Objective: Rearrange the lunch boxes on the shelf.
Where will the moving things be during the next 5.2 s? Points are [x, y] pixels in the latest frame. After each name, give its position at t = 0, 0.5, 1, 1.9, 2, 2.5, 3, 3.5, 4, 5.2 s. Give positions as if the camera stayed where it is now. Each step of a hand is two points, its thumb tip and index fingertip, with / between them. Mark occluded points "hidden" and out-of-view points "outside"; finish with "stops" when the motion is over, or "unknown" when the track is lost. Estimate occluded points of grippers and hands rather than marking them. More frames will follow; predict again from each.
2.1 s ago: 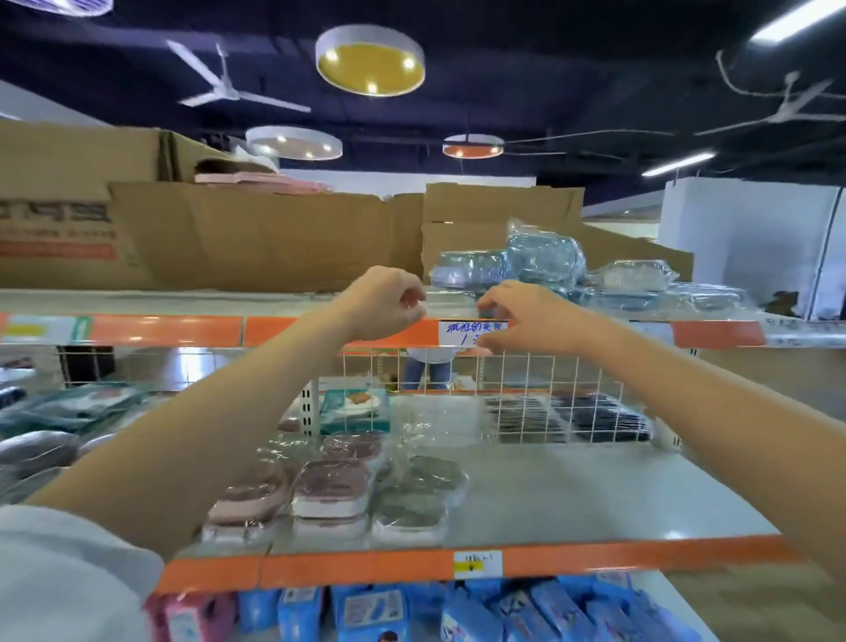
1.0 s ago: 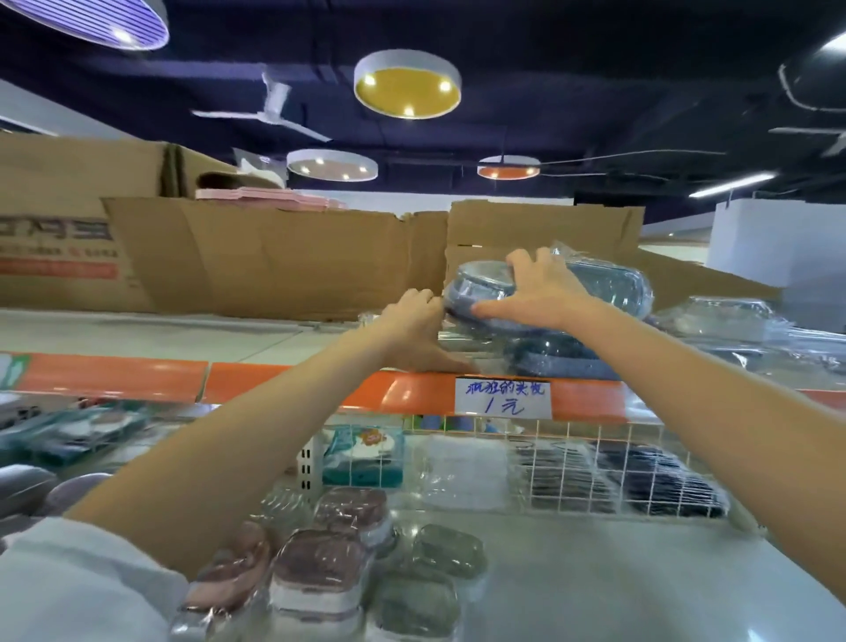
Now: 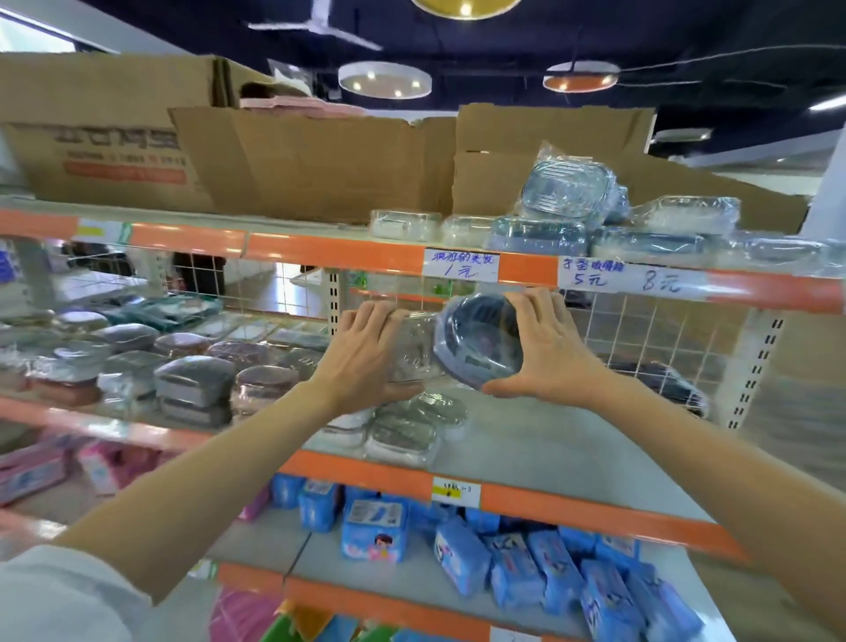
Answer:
white box with green-tinted lid: [407, 348] [421, 411] [419, 414] [417, 417] [417, 419] [417, 419] [411, 415] stops
blue oval wrapped box: [481, 340] [506, 406] [483, 388] [433, 391] [433, 389] [443, 395] stops
white box with green-tinted lid: [406, 225] [406, 225] [406, 225] [406, 225] [406, 225] [406, 225] [406, 225] [406, 225] [406, 225] [388, 230]
left hand: [422, 397]/[398, 317] [428, 434]/[419, 371] [419, 440]/[419, 395] [416, 440]/[426, 394] [416, 440]/[425, 394] [421, 433]/[428, 408] [475, 375]/[477, 366] [490, 251]/[486, 242] [419, 208]/[413, 195] [407, 240]/[393, 212]
right hand: [478, 387]/[499, 296] [495, 435]/[521, 369] [468, 403]/[496, 363] [428, 402]/[438, 371] [429, 399]/[443, 368] [451, 416]/[456, 407] [501, 387]/[499, 362] [503, 271]/[504, 250] [452, 220]/[461, 200] [450, 246]/[466, 219]

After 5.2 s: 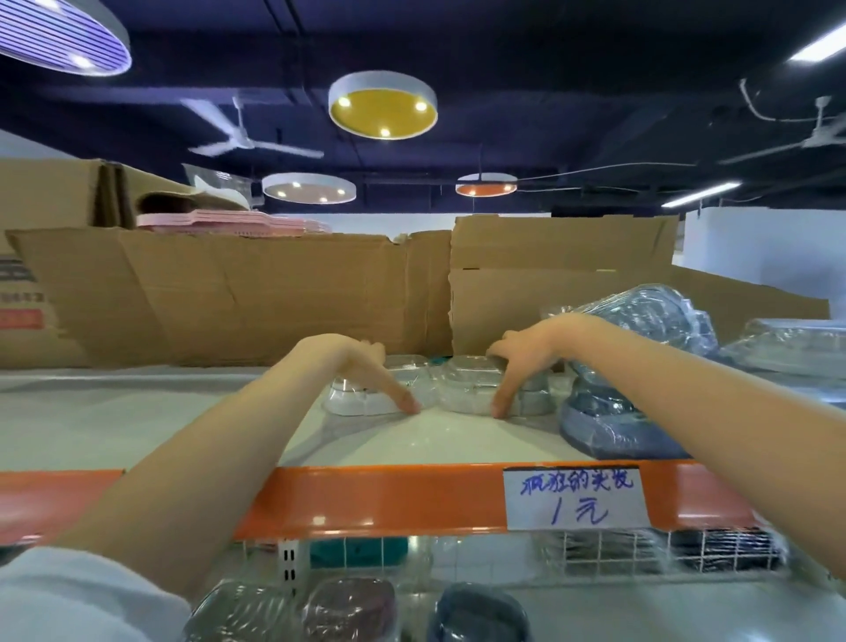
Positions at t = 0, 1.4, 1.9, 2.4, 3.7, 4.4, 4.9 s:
white box with green-tinted lid: [377, 388] [657, 632] outside outside outside stops
white box with green-tinted lid: [492, 387] outside outside outside outside stops
white box with ribbed teal lid: [648, 324] [648, 324] [648, 324] [648, 324] [648, 324] [648, 324] [624, 336]
left hand: [417, 407]/[377, 356] outside/[614, 567] outside outside outside [738, 401]/[689, 373] [681, 419]/[611, 372]
right hand: [487, 412]/[486, 359] outside outside outside/[671, 624] outside [809, 437]/[755, 370] [643, 361]/[610, 294]

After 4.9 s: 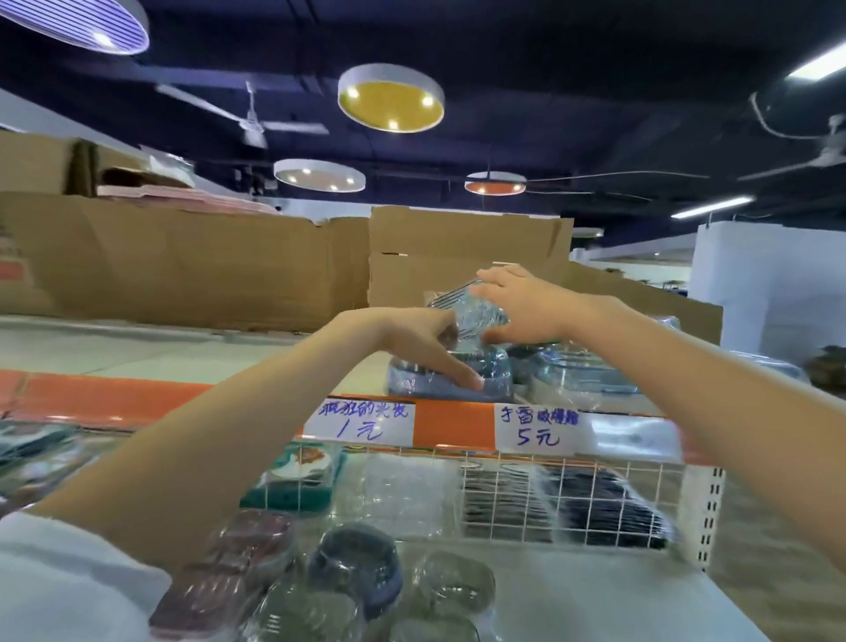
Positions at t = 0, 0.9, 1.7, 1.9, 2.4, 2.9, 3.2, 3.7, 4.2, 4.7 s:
blue oval wrapped box: [449, 375] [463, 332] [506, 606] [464, 627] [437, 631] [437, 632] [433, 633] [427, 618] stops
white box with ribbed teal lid: [473, 314] [518, 262] [640, 557] [600, 604] [502, 542] [452, 552] stops
left hand: [480, 377]/[456, 342] [481, 379]/[458, 273] outside/[489, 549] outside/[469, 556] outside/[444, 582] outside/[440, 583] outside/[446, 595] [511, 608]/[495, 577] [554, 376]/[526, 374] [498, 309]/[475, 310]
right hand: [477, 333]/[466, 277] [493, 315]/[555, 241] outside/[702, 560] outside/[642, 588] [499, 583]/[524, 532] [464, 584]/[465, 527] [488, 611]/[483, 545] outside/[527, 592] [600, 443]/[585, 387] [522, 310]/[533, 286]

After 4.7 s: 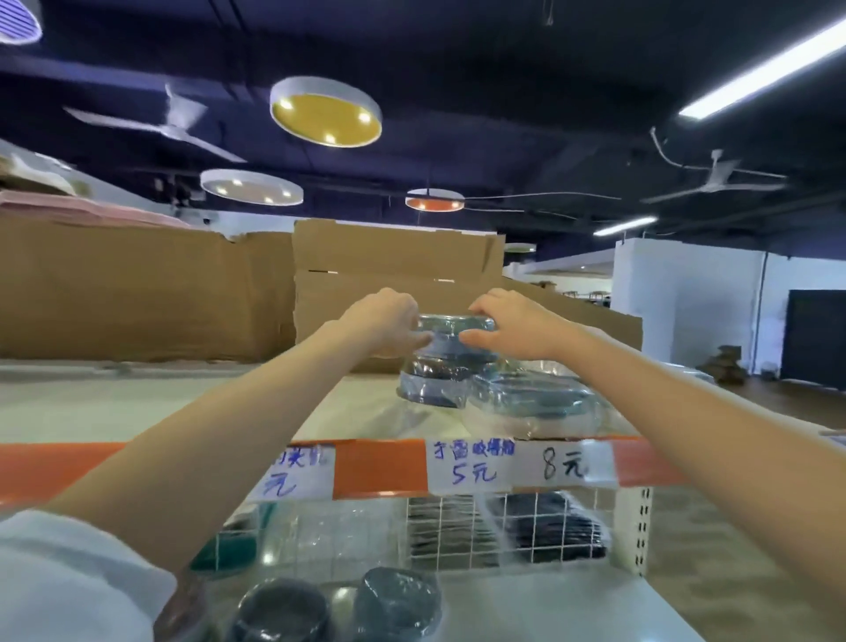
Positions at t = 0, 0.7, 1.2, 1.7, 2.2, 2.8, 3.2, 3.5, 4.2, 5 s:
blue oval wrapped box: [439, 381] [439, 381] [455, 377] [439, 382] [407, 325] [626, 368] [794, 495] [769, 638] outside outside
blue oval wrapped box: [453, 336] [451, 338] [468, 303] [459, 311] [442, 263] [654, 305] [795, 436] [780, 567] outside [499, 637]
left hand: [431, 331]/[408, 332] [434, 340]/[416, 342] [458, 371]/[441, 344] [464, 381]/[424, 372] [432, 341]/[388, 286] [663, 386]/[584, 302] outside/[717, 429] outside/[716, 554] outside outside
right hand: [455, 331]/[467, 305] [436, 331]/[468, 304] [455, 313]/[488, 270] [448, 322]/[481, 273] [431, 283]/[472, 232] [683, 314]/[723, 298] outside outside outside/[615, 614] outside/[517, 617]

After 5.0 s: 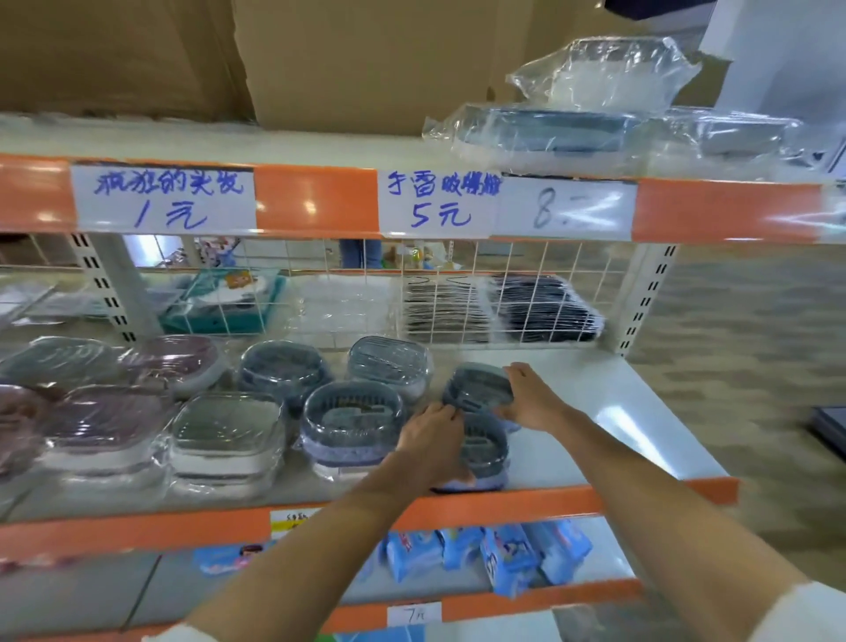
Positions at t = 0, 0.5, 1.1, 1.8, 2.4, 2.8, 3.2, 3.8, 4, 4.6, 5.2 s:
blue oval wrapped box: [467, 453] [476, 472] stops
white box with ribbed teal lid: [545, 139] [545, 139] [534, 148] [524, 157] [505, 160] [504, 134] [536, 62] [554, 368] [520, 398] [472, 425] [469, 425]
white box with clear lid: [605, 74] [605, 74] [605, 74] [618, 75] [589, 86] [616, 35] [692, 4] [699, 364] [646, 397] [512, 359] [484, 364]
left hand: [472, 464]/[460, 412] [504, 443]/[496, 443] [662, 122]/[636, 123] [602, 145]/[551, 107] [581, 148]/[523, 98] [579, 151]/[487, 98] [661, 100]/outside [691, 486]/[591, 320] [615, 480]/[546, 357] [509, 449]/[472, 383] [509, 452]/[478, 372]
right hand: [488, 409]/[496, 379] [551, 464]/[542, 429] [711, 243]/[688, 173] [565, 53]/[604, 34] [535, 60]/[600, 13] [577, 16]/outside [699, 19]/[695, 17] [731, 489]/[733, 395] [661, 483]/[665, 401] [528, 389]/[538, 338] [507, 389]/[501, 348]

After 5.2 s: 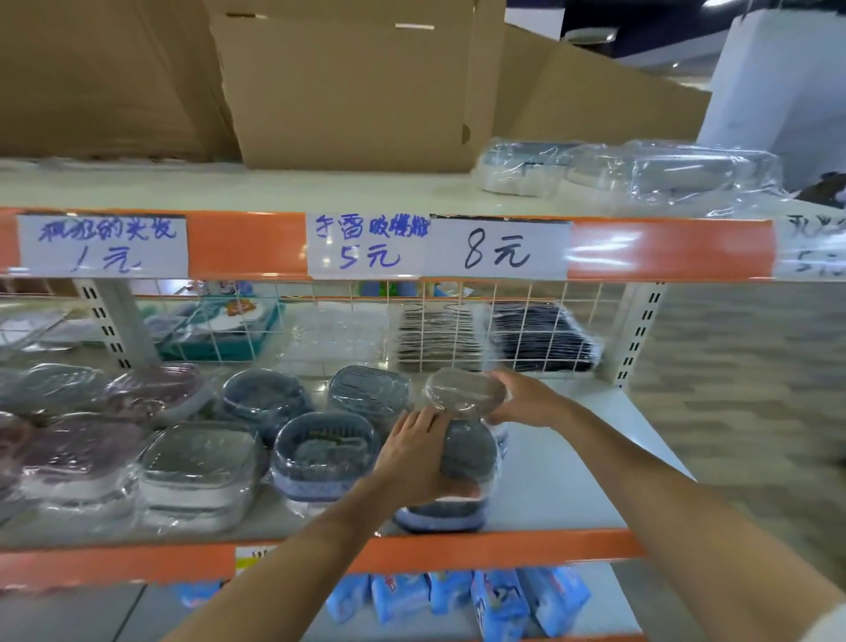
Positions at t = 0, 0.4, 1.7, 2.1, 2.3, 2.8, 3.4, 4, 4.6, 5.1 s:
white box with ribbed teal lid: [453, 458] [447, 460] [441, 447] stops
white box with ribbed teal lid: [526, 168] [526, 168] [526, 168] [525, 172] [522, 176] [510, 178] outside [636, 327] [567, 456] [549, 478]
white box with clear lid: [687, 179] [687, 179] [687, 179] [625, 185] [627, 187] [623, 189] [664, 113] [735, 463] [702, 449] [576, 399]
left hand: [482, 490]/[455, 405] [489, 476]/[476, 425] [559, 100]/[565, 104] [563, 130]/[533, 131] [554, 161]/[523, 147] [549, 170]/[502, 171] [604, 31]/outside [763, 447]/[607, 278] [604, 508]/[558, 423] [565, 506]/[532, 442]
right hand: [485, 423]/[482, 380] [508, 446]/[506, 414] [713, 182]/[686, 102] [655, 191]/[619, 133] [674, 198]/[614, 146] [650, 220]/[606, 161] [682, 177]/[703, 19] [800, 506]/[736, 381] [722, 482]/[705, 412] [581, 430]/[585, 377]

